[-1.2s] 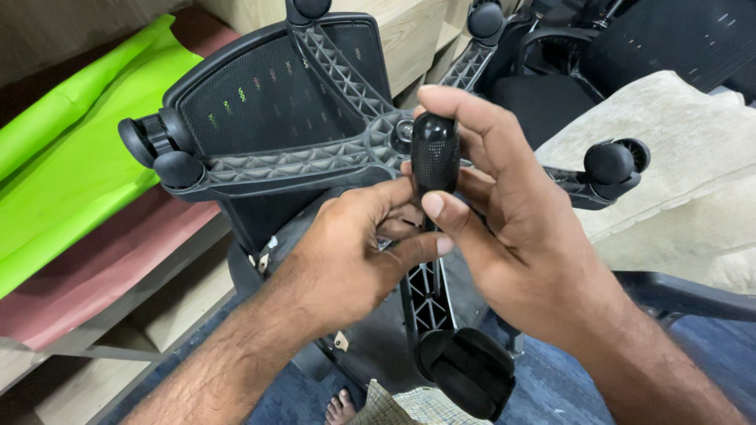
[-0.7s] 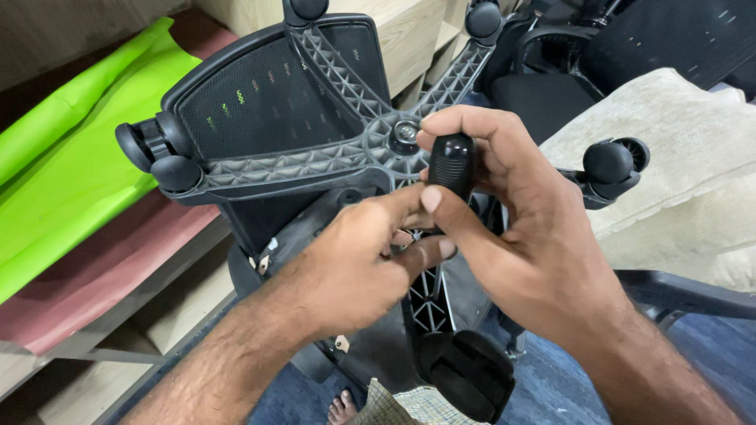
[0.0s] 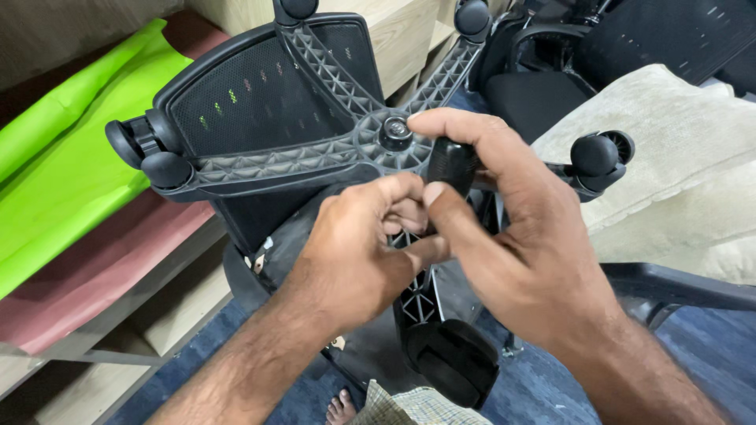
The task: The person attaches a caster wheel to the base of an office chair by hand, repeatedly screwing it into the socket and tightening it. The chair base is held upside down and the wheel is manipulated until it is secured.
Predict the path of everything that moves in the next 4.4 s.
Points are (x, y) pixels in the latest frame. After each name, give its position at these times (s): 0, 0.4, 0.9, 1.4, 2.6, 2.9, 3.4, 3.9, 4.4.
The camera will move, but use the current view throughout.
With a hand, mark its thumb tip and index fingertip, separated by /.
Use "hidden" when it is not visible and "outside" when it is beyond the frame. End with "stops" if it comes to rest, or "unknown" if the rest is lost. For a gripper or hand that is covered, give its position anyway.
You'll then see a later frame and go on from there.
black-handled screwdriver: (449, 181) (440, 190) (437, 180) (455, 175) (495, 147) (476, 155) (452, 160) (437, 141) (423, 152)
left hand: (446, 251)/(429, 223) (432, 252)/(451, 219) (426, 250)/(448, 202) (454, 236)/(460, 198) (506, 217)/(483, 191) (486, 221)/(478, 190) (449, 222)/(462, 183) (432, 212)/(434, 200) (422, 220)/(413, 199)
right hand: (431, 189)/(415, 122) (423, 205)/(418, 125) (425, 191)/(413, 119) (446, 183)/(440, 110) (509, 149)/(488, 84) (469, 157)/(461, 99) (421, 180)/(430, 96) (412, 163)/(431, 61) (403, 169)/(411, 79)

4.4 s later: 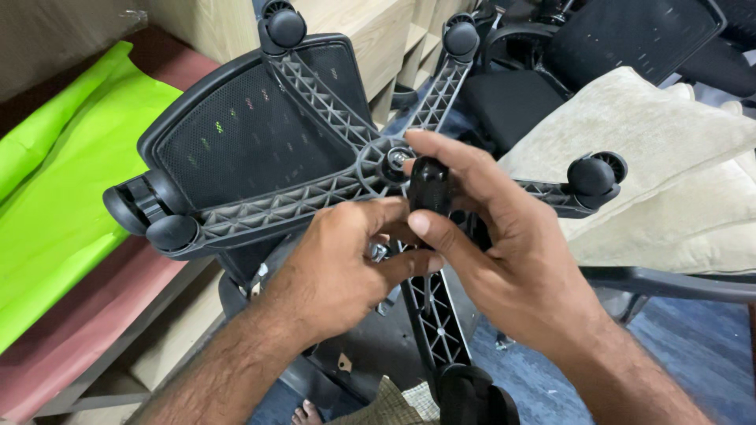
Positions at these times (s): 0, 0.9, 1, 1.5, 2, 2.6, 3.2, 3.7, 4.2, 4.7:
black-handled screwdriver: (429, 203) (430, 210) (431, 207) (446, 206) (444, 201) (435, 224) (416, 224) (422, 216) (414, 214) (414, 213)
left hand: (431, 267)/(418, 241) (433, 259)/(426, 225) (446, 255)/(429, 229) (455, 249)/(433, 234) (455, 252)/(418, 239) (460, 262)/(445, 228) (441, 260)/(418, 247) (432, 270)/(430, 248) (433, 269)/(419, 244) (436, 267)/(437, 245)
right hand: (414, 227)/(416, 138) (412, 232)/(410, 158) (423, 225)/(414, 156) (439, 235)/(433, 156) (448, 227)/(432, 159) (434, 254)/(421, 179) (399, 246)/(382, 182) (406, 245)/(395, 139) (403, 246)/(393, 153) (405, 235)/(394, 167)

